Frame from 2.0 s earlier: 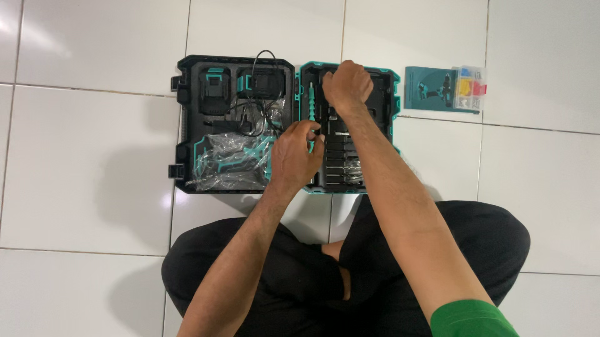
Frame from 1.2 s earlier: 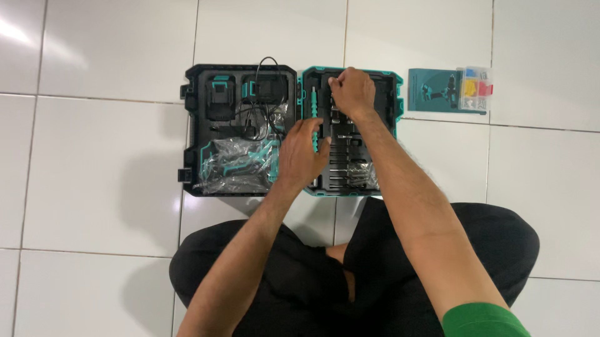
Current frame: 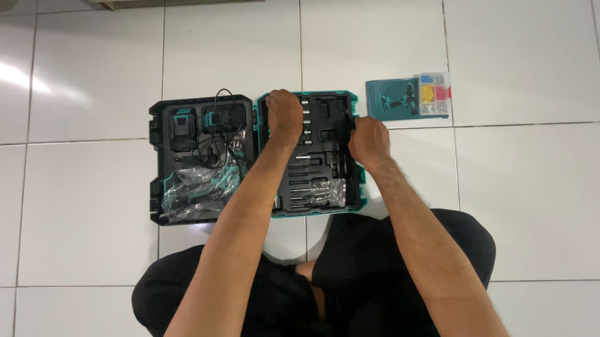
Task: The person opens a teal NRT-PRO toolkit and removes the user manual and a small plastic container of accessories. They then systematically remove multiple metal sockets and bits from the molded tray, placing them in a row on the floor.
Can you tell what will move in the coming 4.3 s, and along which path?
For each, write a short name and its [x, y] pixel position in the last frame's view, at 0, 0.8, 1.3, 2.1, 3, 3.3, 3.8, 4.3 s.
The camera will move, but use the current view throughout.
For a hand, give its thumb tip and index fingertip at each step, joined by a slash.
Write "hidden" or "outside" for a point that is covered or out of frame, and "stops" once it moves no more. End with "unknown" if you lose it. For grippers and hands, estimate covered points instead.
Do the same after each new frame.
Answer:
chrome socket: hidden [287, 103] [310, 123] [373, 123] [375, 124] [370, 127] stops
left hand: [286, 111]/[284, 109] [288, 102]/[281, 104] [314, 126]/[308, 122] [304, 159]/[296, 146] [297, 155]/[288, 144] [288, 151]/[280, 142] [284, 138]/[276, 131] [297, 119]/[280, 116]
right hand: [354, 131]/[356, 129] [353, 132]/[354, 134] [331, 129]/[334, 116] [373, 127]/[374, 123] [376, 131]/[377, 120] [387, 123]/[393, 110] [357, 178]/[361, 166] [350, 175]/[356, 164]

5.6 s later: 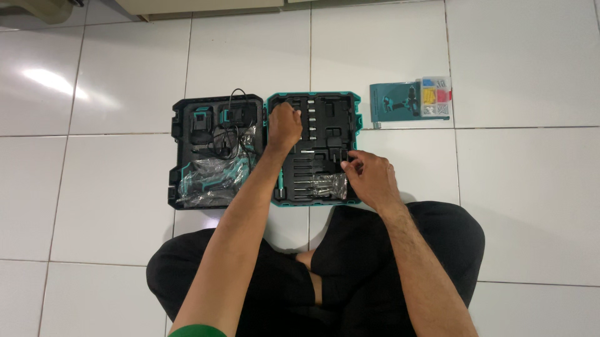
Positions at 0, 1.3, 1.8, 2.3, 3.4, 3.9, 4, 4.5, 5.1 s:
chrome socket: [296, 113] [386, 123] [380, 124] stops
chrome socket: [294, 127] [294, 127] [294, 127] [294, 127] [291, 121] [291, 126] [291, 126] [317, 120] [340, 131]
left hand: [298, 110]/[292, 115] [292, 156]/[282, 143] [288, 149]/[278, 138] [290, 146]/[280, 135] [294, 126]/[290, 128] [294, 126]/[289, 129] [293, 124]/[289, 130] [320, 126]/[312, 116] [342, 139]/[328, 107]
right hand: [344, 164]/[351, 155] [389, 126]/[389, 128] [385, 127]/[385, 126] [379, 129]/[379, 118] [393, 113]/[402, 103] [395, 109]/[403, 101] [394, 109]/[402, 101] [355, 127]/[356, 114] [344, 128]/[339, 126]

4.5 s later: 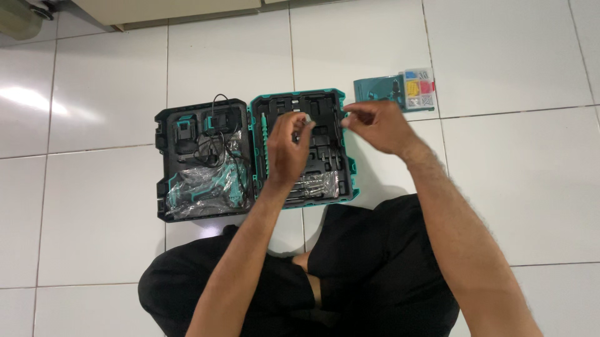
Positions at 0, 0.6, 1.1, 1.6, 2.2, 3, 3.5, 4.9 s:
chrome socket: [307, 119] [332, 128] [332, 130] [392, 102] [376, 118] stops
left hand: [312, 124]/[303, 115] [335, 136]/[318, 105] [335, 137]/[323, 112] [295, 137]/[287, 126] [287, 150]/[276, 137] [291, 142]/[279, 146] [289, 139]/[280, 145] [288, 138]/[283, 140]
right hand: [346, 124]/[346, 110] [335, 125]/[331, 124] [334, 126]/[331, 129] [390, 105]/[390, 101] [378, 120]/[375, 117] [376, 113]/[377, 105] [357, 127]/[354, 116] [366, 128]/[365, 114]

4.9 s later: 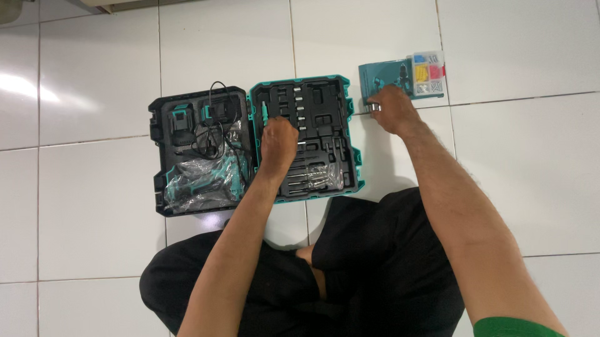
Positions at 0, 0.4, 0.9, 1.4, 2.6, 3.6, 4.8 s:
chrome socket: [286, 127] [286, 130] [292, 131] [320, 147] [335, 128] [389, 104] hidden
left hand: [290, 128]/[285, 130] [290, 128]/[282, 131] [293, 130]/[290, 122] [322, 154]/[309, 130] [317, 155]/[306, 133] [305, 151]/[294, 135] [305, 127]/[293, 117]
right hand: [372, 116]/[371, 102] [383, 120]/[387, 94] [361, 114]/[363, 94] [322, 152]/[317, 140] [340, 129]/[338, 126] [393, 102]/[393, 103] [365, 100]/[370, 88]

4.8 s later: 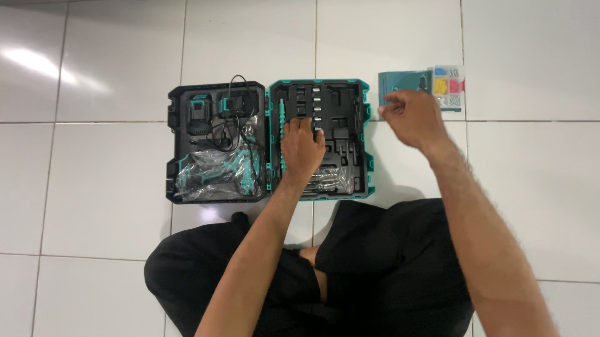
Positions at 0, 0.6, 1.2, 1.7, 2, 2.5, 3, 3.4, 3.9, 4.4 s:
chrome socket: [316, 89] [316, 89] [321, 91] [316, 91] [313, 89] [334, 122] [317, 157] [322, 160] [414, 122] [407, 121]
left hand: [319, 132]/[308, 120] [323, 92]/[310, 95] [323, 94]/[312, 97] [318, 92]/[316, 97] [319, 92]/[315, 89] [332, 118]/[318, 97] [321, 154]/[307, 125] [319, 152]/[307, 126] [300, 148]/[292, 137] [303, 147]/[294, 137]
right hand: [382, 110]/[387, 99] [365, 132]/[372, 123] [353, 137]/[360, 128] [350, 138]/[357, 128] [352, 138]/[360, 127] [348, 129]/[346, 111] [326, 159]/[321, 152] [330, 161]/[327, 153] [417, 123]/[414, 118] [413, 124]/[407, 119]

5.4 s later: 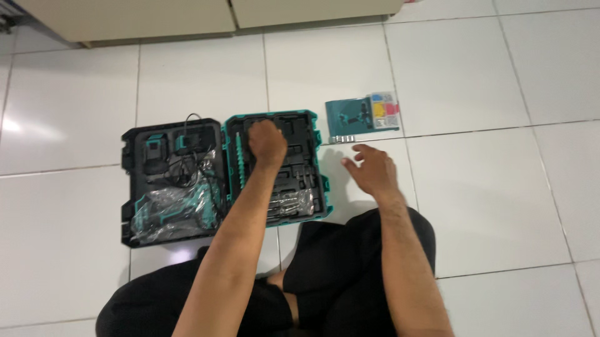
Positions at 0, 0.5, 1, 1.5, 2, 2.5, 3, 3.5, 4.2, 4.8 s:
chrome socket: [276, 129] [274, 127] [276, 127] [320, 146] [328, 139] [370, 130] [360, 137] stops
left hand: [281, 131]/[272, 131] [279, 127]/[272, 132] [278, 124]/[272, 121] [317, 145]/[305, 129] [312, 146]/[303, 133] [265, 159]/[257, 152] [266, 162]/[259, 155] stops
right hand: [343, 159]/[353, 148] [340, 156]/[348, 146] [340, 158]/[346, 149] [323, 152]/[323, 141] [333, 143]/[332, 136] [369, 131]/[372, 132] [361, 139]/[362, 139] [366, 142]/[364, 141] [361, 144]/[365, 136] [354, 145]/[359, 128]

